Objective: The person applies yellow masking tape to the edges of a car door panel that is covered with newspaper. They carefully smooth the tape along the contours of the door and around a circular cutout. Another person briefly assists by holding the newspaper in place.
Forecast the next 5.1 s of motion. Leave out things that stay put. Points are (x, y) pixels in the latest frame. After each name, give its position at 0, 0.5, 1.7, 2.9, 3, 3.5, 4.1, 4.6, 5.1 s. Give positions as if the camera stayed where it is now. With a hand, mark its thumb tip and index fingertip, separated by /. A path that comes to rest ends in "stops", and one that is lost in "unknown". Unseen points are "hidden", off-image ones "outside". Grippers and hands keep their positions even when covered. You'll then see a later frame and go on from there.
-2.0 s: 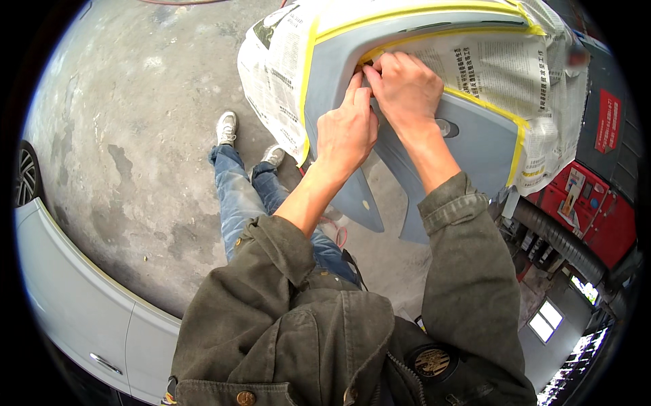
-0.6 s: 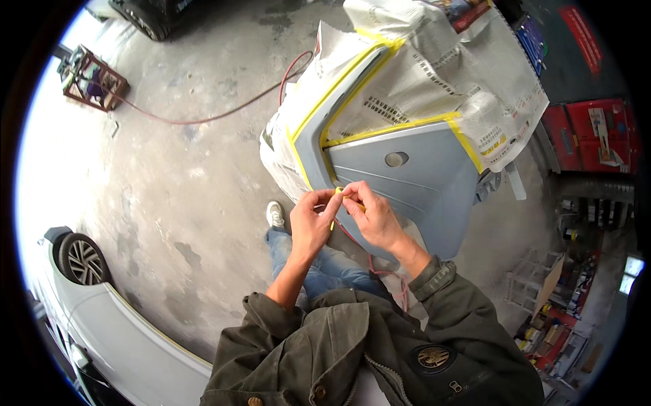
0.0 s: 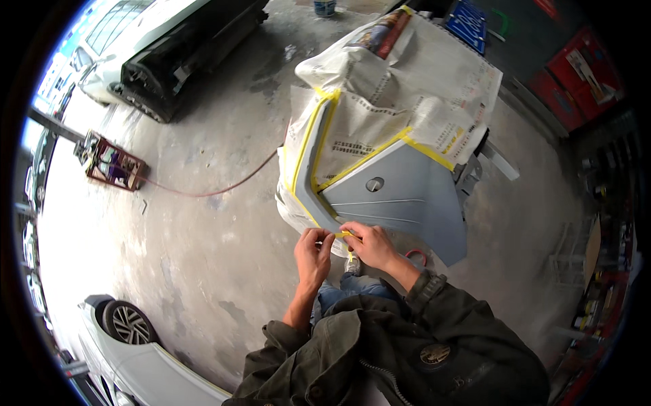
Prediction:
yellow masking tape roll: (348, 245) (348, 253) (346, 262) (335, 263) (333, 264) (327, 245) (338, 246) (340, 252) (345, 251)
short strip of yellow tape: hidden (306, 214) (319, 186) stops
left hand: (331, 235)/(327, 234) (301, 227)/(300, 221) (330, 236)/(309, 228) (320, 237)/(304, 229) (320, 238)/(303, 229) (301, 221)/(295, 215) (325, 237)/(324, 234) (327, 241)/(326, 240) (333, 239)/(332, 236)
right hand: (346, 239)/(342, 229) (350, 233)/(341, 226) (325, 185)/(330, 185) (327, 186)/(330, 184) (327, 183)/(329, 184) (322, 228)/(322, 241) (342, 246)/(335, 234) (346, 250)/(345, 253) (347, 247)/(343, 251)

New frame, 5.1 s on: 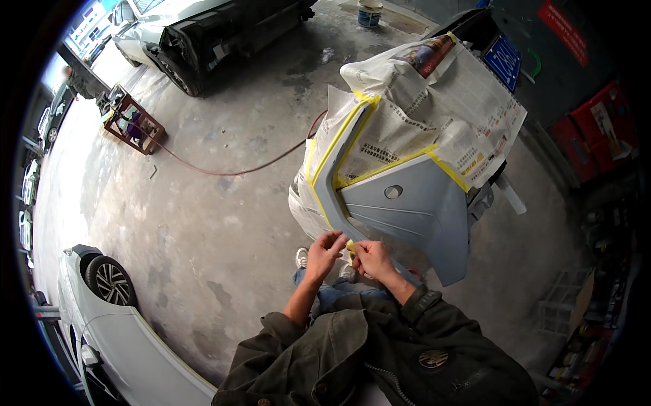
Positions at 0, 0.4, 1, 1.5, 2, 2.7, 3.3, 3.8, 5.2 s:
yellow masking tape roll: (352, 251) (359, 250) (356, 258) (351, 272) (357, 275) (355, 266) (357, 262) (357, 265) (346, 264)
short strip of yellow tape: hidden hidden (319, 225) (350, 229) (357, 228) (362, 236) (361, 233) (360, 236) (349, 185)
left hand: (343, 236)/(342, 234) (348, 251)/(346, 247) (316, 225)/(318, 220) (342, 236)/(346, 224) (360, 244)/(350, 224) (354, 234)/(358, 236) (353, 231)/(356, 232) (355, 236)/(357, 237) (346, 240)/(345, 242)
right hand: (355, 247)/(349, 251) (355, 252)/(360, 253) (363, 250)/(358, 250) (361, 231)/(359, 236) (363, 232)/(362, 234) (366, 236)/(369, 232) (363, 235)/(364, 225) (365, 233)/(363, 235) (356, 183)/(357, 185)

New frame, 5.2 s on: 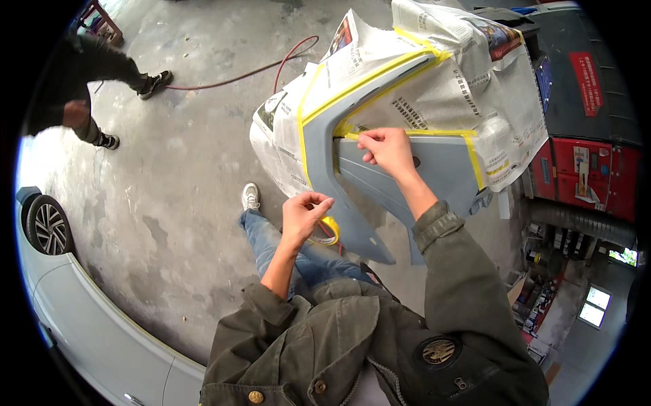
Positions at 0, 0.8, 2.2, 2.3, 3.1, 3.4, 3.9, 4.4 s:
yellow masking tape roll: (324, 230) (338, 215) (353, 201) stops
left hand: (330, 202)/(327, 202) (343, 181)/(341, 176) (355, 166)/(336, 143) (356, 165)/(336, 142) (355, 160)/(334, 139) (355, 159)/(336, 139) (353, 159)/(338, 144) (352, 157)/(340, 145)
right hand: (361, 136)/(359, 138) (349, 135)/(345, 138) (349, 137)/(350, 134) (349, 137)/(350, 134) (348, 136)/(350, 135) (348, 136)/(351, 134) (349, 135)/(354, 135) (349, 133)/(357, 136)

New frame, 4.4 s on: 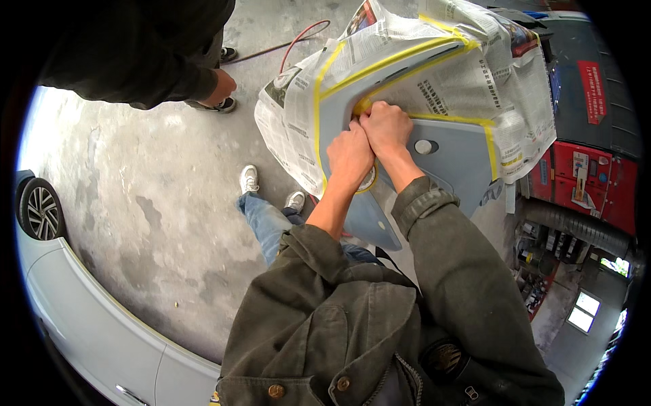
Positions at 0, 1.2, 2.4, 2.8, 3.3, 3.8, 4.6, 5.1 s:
yellow masking tape roll: (366, 179) (383, 175) (356, 202) (362, 210) (362, 213) (359, 210) (383, 212) (389, 226)
left hand: (367, 137)/(355, 124) (387, 143)/(361, 128) (351, 164)/(350, 165) (358, 205)/(353, 191) (354, 205)/(352, 198) (355, 199)/(354, 195) (386, 197)/(387, 193) (400, 205)/(400, 201)
right hand: (365, 113)/(373, 117) (411, 181)/(421, 192) (373, 216)/(356, 221) (372, 228)/(363, 226) (369, 228)/(360, 228) (360, 222)/(359, 208) (382, 214)/(389, 203) (393, 222)/(386, 222)

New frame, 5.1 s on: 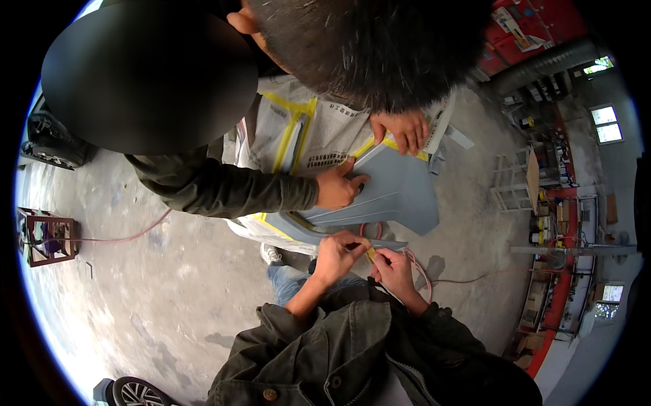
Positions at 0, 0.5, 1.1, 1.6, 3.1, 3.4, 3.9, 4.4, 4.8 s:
yellow masking tape roll: (373, 259) (386, 269) (374, 269) (360, 284) (325, 287) (324, 289) (335, 285) (334, 283) (325, 283)
short strip of yellow tape: hidden (362, 239) (355, 226) (356, 236) (323, 255) (319, 257) (330, 256) (331, 259) (357, 227)
left hand: (366, 247)/(366, 242) (353, 235)/(352, 232) (355, 243)/(344, 225) (356, 253)/(348, 234) (313, 256)/(314, 253) (306, 260)/(310, 260) (322, 257)/(322, 257) (321, 259)/(319, 259) (320, 255)/(316, 251)
right hand: (373, 255)/(370, 257) (388, 249)/(384, 255) (377, 260)/(361, 249) (364, 240)/(356, 231) (331, 255)/(329, 255) (328, 258)/(324, 254) (336, 252)/(328, 247) (342, 252)/(336, 252) (367, 227)/(362, 227)

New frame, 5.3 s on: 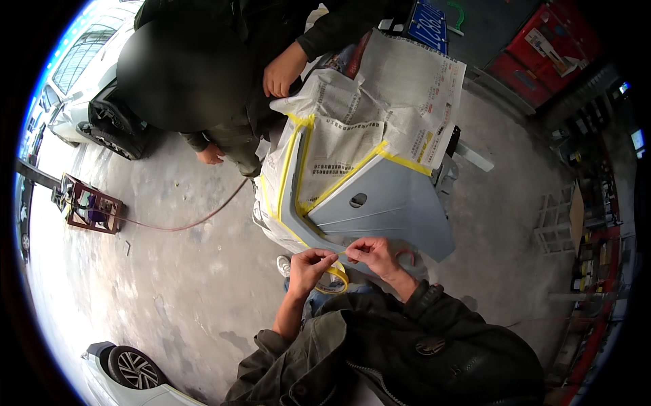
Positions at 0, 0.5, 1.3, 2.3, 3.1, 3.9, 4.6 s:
yellow masking tape roll: (332, 279) (312, 281) (298, 271) (277, 239) stops
short strip of yellow tape: (342, 255) (346, 263) (310, 246) (310, 230) (303, 228) (296, 221) (292, 220)
left hand: (333, 257)/(332, 257) (308, 258)/(307, 258) (302, 244)/(299, 246) (289, 217)/(282, 214) stops
right hand: (348, 251)/(346, 251) (347, 244)/(344, 244) (327, 244)/(315, 249) (344, 248)/(337, 249) (313, 240)/(306, 243) (302, 228)/(303, 224) (300, 227)/(300, 227)

